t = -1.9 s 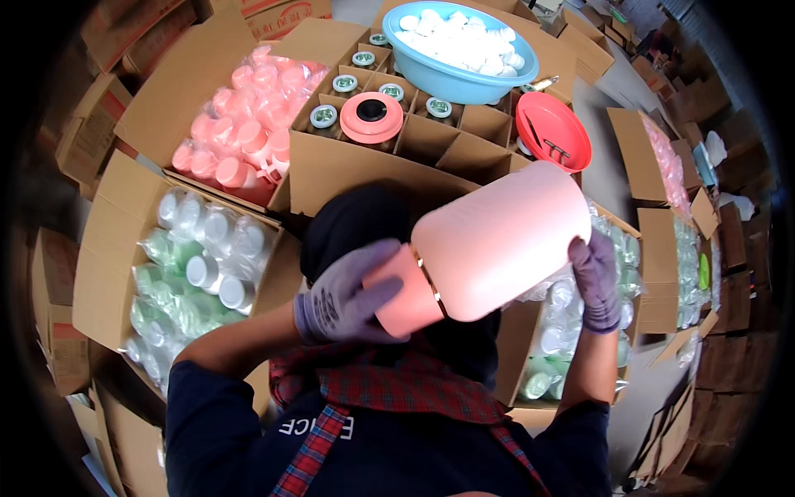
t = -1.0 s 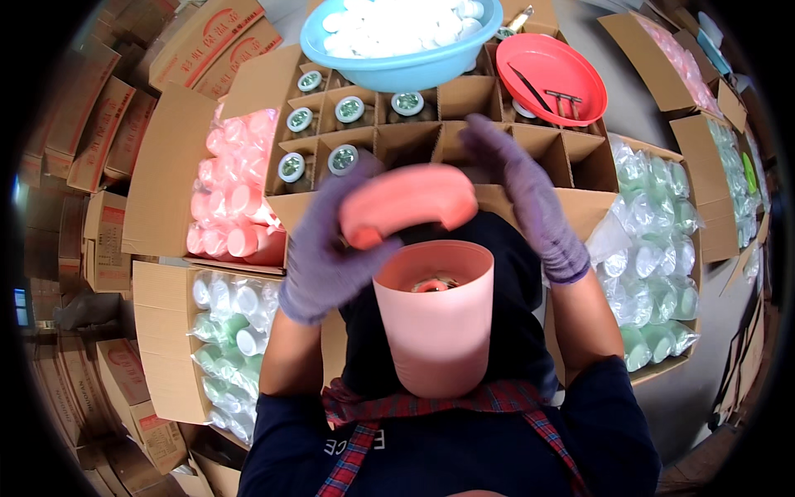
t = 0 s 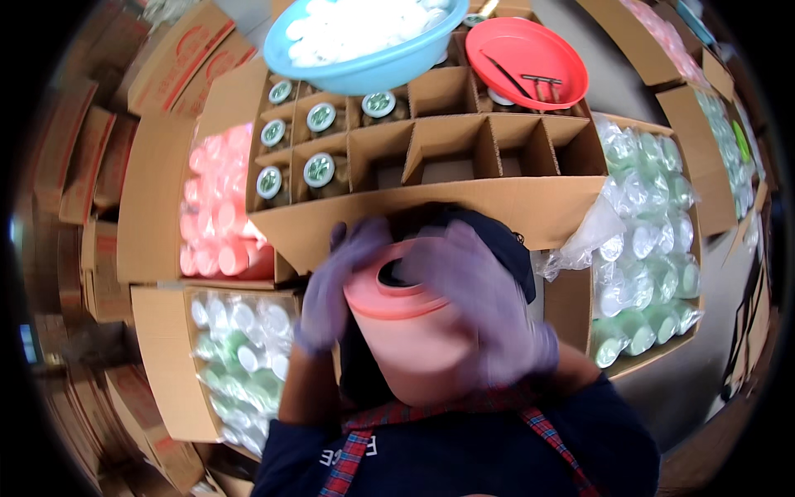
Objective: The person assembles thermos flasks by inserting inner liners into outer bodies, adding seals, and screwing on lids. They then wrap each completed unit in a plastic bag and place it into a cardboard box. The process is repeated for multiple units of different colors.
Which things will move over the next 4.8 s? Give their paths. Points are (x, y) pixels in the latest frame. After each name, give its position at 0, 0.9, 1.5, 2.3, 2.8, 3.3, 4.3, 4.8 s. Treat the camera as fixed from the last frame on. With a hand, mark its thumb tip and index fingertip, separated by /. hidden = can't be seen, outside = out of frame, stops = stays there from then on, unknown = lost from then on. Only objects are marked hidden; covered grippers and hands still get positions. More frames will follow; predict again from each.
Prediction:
pink thermos body: (420, 342) (415, 347) (430, 359) (457, 381) (442, 351) (434, 347) (438, 402) (457, 398)
pink thermos base with black center: (404, 280) (400, 286) (424, 310) (503, 393) (466, 324) (450, 317) (492, 435) (510, 423)
two-pronged metal wrench: (542, 83) (542, 83) (542, 83) (542, 83) (550, 82) (559, 82) (493, 443) (527, 398)
left hand: (350, 265)/(353, 235) (352, 276)/(372, 239) (381, 287)/(417, 238) (442, 409)/(413, 397) (426, 378)/(409, 362) (389, 358)/(398, 333) (440, 392)/(482, 348) (459, 438)/(424, 400)
right hand: (453, 328)/(435, 257) (446, 382)/(438, 278) (457, 324)/(428, 307) (490, 382)/(512, 349) (525, 80)/(522, 68) (569, 84)/(571, 80) (523, 449)/(511, 450) (526, 391)/(533, 389)

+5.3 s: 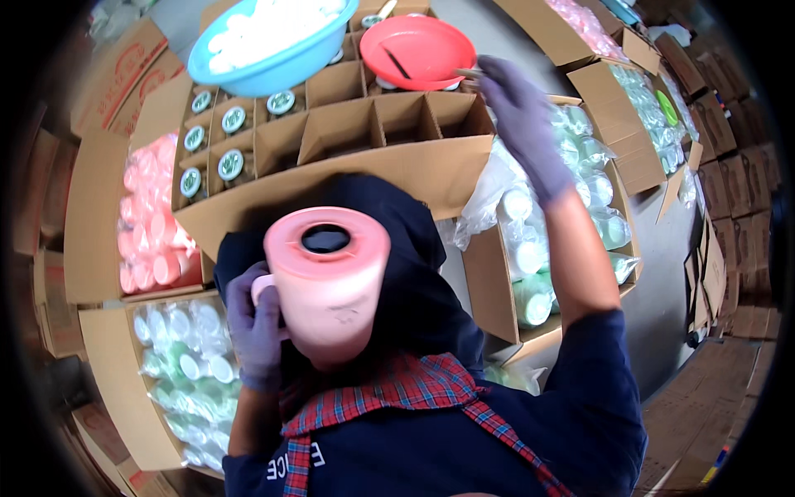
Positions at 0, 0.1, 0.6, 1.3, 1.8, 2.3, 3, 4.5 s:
pink thermos body: (325, 304) (314, 280) (323, 276) (335, 314) stops
pink thermos base with black center: (327, 241) (293, 221) (235, 232) hidden hidden hidden hidden hidden
two-pronged metal wrench: (467, 77) (453, 48) (426, 68) stops
clear plastic bag: (484, 199) (484, 199) (488, 198) (285, 172) (287, 107) (269, 121) (263, 155) (306, 321)
left hand: (273, 298)/(259, 269) (266, 315)/(251, 268) (294, 311)/(254, 309) (241, 170)/(205, 125) (237, 177)/(203, 127) (270, 205)/(241, 148) (210, 192)/(207, 172) (324, 348)/(326, 336)
right hand: (495, 79)/(494, 67) (450, 60)/(453, 50) (495, 168)/(516, 159) (282, 128)/(249, 65) (302, 141)/(302, 129) (306, 146)/(306, 123) (316, 141)/(304, 125) (453, 340)/(439, 325)

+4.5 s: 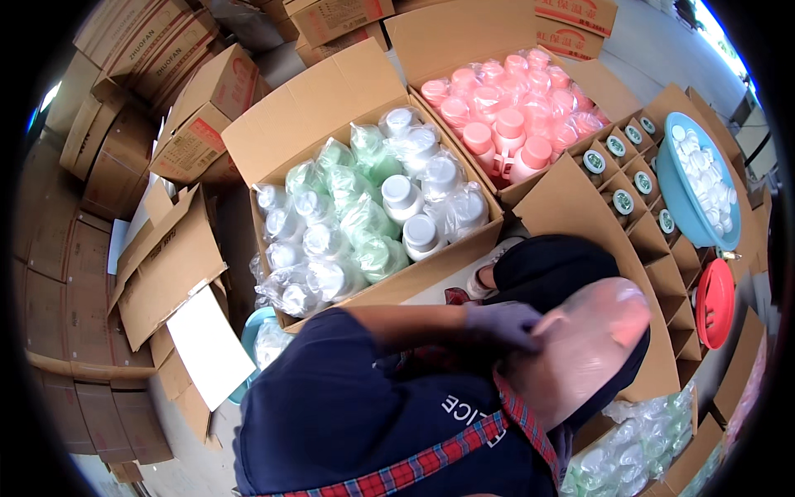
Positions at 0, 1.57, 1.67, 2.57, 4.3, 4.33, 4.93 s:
pink thermos body: (574, 354) (402, 167) stops
clear plastic bag: (584, 342) (400, 166) stops
white thermos body: (404, 205) (404, 205) (404, 205) (448, 163) (616, 337) (616, 344) (614, 331)
grey thermos base with black center: hidden hidden hidden (478, 150) (648, 304) (646, 306) (657, 217)
grey thermos cup lid: (397, 193) (397, 193) (397, 193) (354, 196) hidden hidden hidden
left hand: (535, 352)/(535, 345) (373, 197)/(376, 201) (379, 192)/(373, 196) (399, 131)/(409, 128) (633, 295)/(646, 279) (625, 304)/(644, 285) (664, 244)/(659, 215)
right hand: (533, 442)/(545, 426) (582, 361)/(585, 344) (583, 366)/(586, 350) (587, 348)/(610, 318) (661, 344)/(661, 315) (667, 340)/(661, 310) (664, 261)/(680, 241)

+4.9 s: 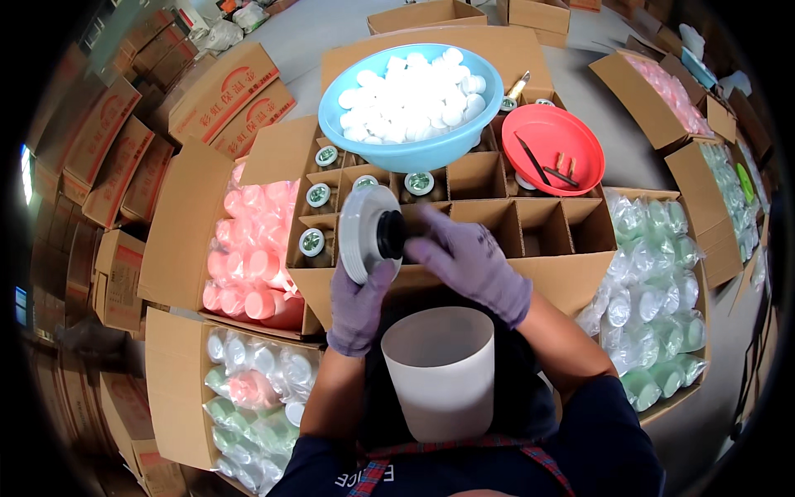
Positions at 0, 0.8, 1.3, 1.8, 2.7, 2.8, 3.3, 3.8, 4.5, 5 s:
white thermos body: (442, 376) (442, 376) (442, 376) (368, 362) (340, 368) (345, 369) (362, 400) (349, 446) (361, 473) (364, 469)
grey thermos base with black center: (371, 234) (383, 236) (321, 233) stops
grey thermos cup lid: hidden hidden hidden (474, 403) (575, 133) (570, 134) (569, 143) hidden hidden hidden
dark metal tweezers: (532, 159) (532, 159) (532, 159) (532, 159) (532, 159) (532, 159) (494, 278) (415, 435) (437, 427) (441, 447)
left hand: (389, 264)/(371, 230) (400, 266)/(385, 233) (328, 255)/(276, 223) (277, 355)/(298, 343) (268, 339)/(272, 323) (278, 333)/(284, 323) (313, 346)/(318, 346) (345, 406)/(345, 403) (365, 445)/(372, 440) (388, 437)/(397, 420)
right hand: (416, 262)/(416, 212) (401, 254)/(412, 214) (531, 314)/(532, 293) (457, 436)/(476, 367) (559, 131)/(562, 125) (552, 163)/(560, 160) (516, 147)/(516, 147) (423, 447)/(412, 424) (432, 460)/(414, 458) (474, 451)/(473, 440)

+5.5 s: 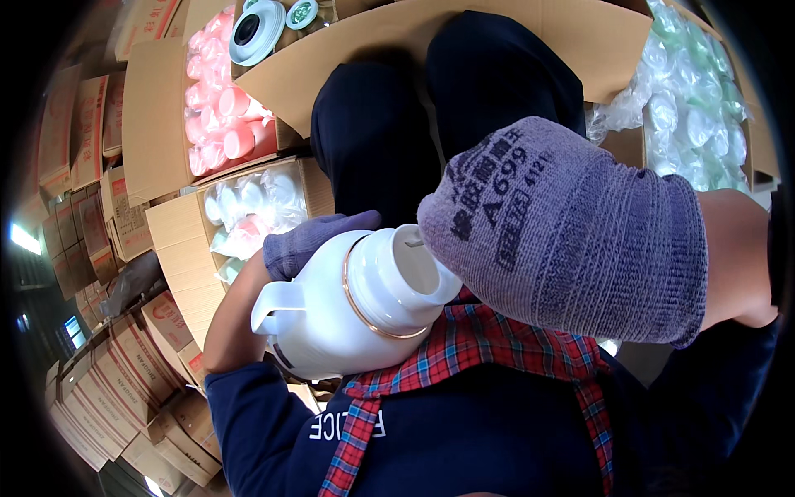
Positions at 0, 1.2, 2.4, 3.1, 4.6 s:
white thermos body: (348, 304) (348, 274) (350, 248) (360, 253) (357, 259)
dark metal tweezers: (416, 242) (438, 249) (444, 212) hidden hidden
left hand: (380, 232)/(399, 218) (303, 222)/(316, 197) (314, 249)/(321, 173) (335, 260)/(321, 180) (336, 262)/(317, 181)
right hand: (465, 281)/(444, 252) (470, 259)/(481, 233) (470, 210)/(485, 207) (445, 211)/(445, 188) (433, 201)/(436, 176)

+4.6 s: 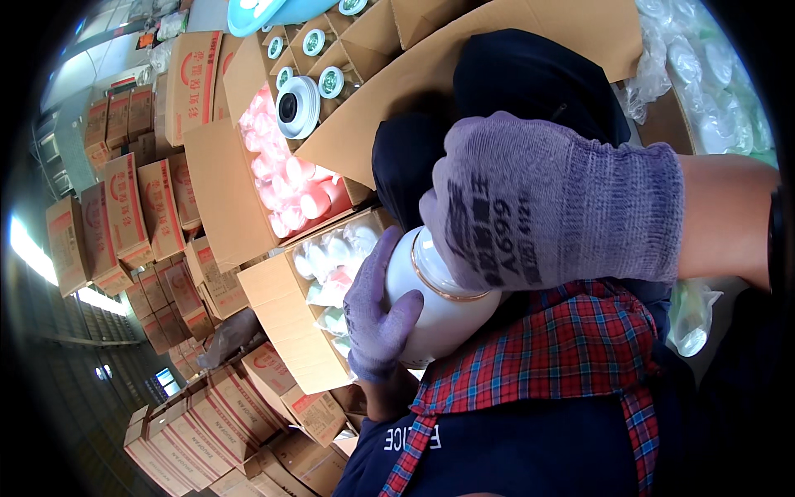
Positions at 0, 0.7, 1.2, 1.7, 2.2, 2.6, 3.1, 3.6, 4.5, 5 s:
white thermos body: (435, 296) (427, 310) (407, 315) (426, 313) (430, 311) (424, 305) (417, 329) (411, 352) (364, 248) (491, 191)
dark metal tweezers: hidden (464, 278) (533, 170) (550, 195) (529, 189) (506, 184) (462, 175) hidden hidden outside
left hand: (415, 301)/(388, 233) (395, 365)/(380, 259) (382, 344)/(375, 252) (399, 353)/(387, 255) (399, 337)/(382, 248) (380, 308)/(383, 229) (419, 253)/(436, 227) (436, 262)/(454, 240) (276, 244)/(285, 217) (468, 182)/(465, 170)
right hand: (484, 235)/(482, 212) (495, 285)/(491, 269) (464, 304)/(432, 268) (513, 331)/(474, 295) (501, 266)/(497, 236) (458, 251)/(454, 234) (424, 288)/(411, 266) (438, 344)/(422, 309) (475, 333)/(431, 285) outside

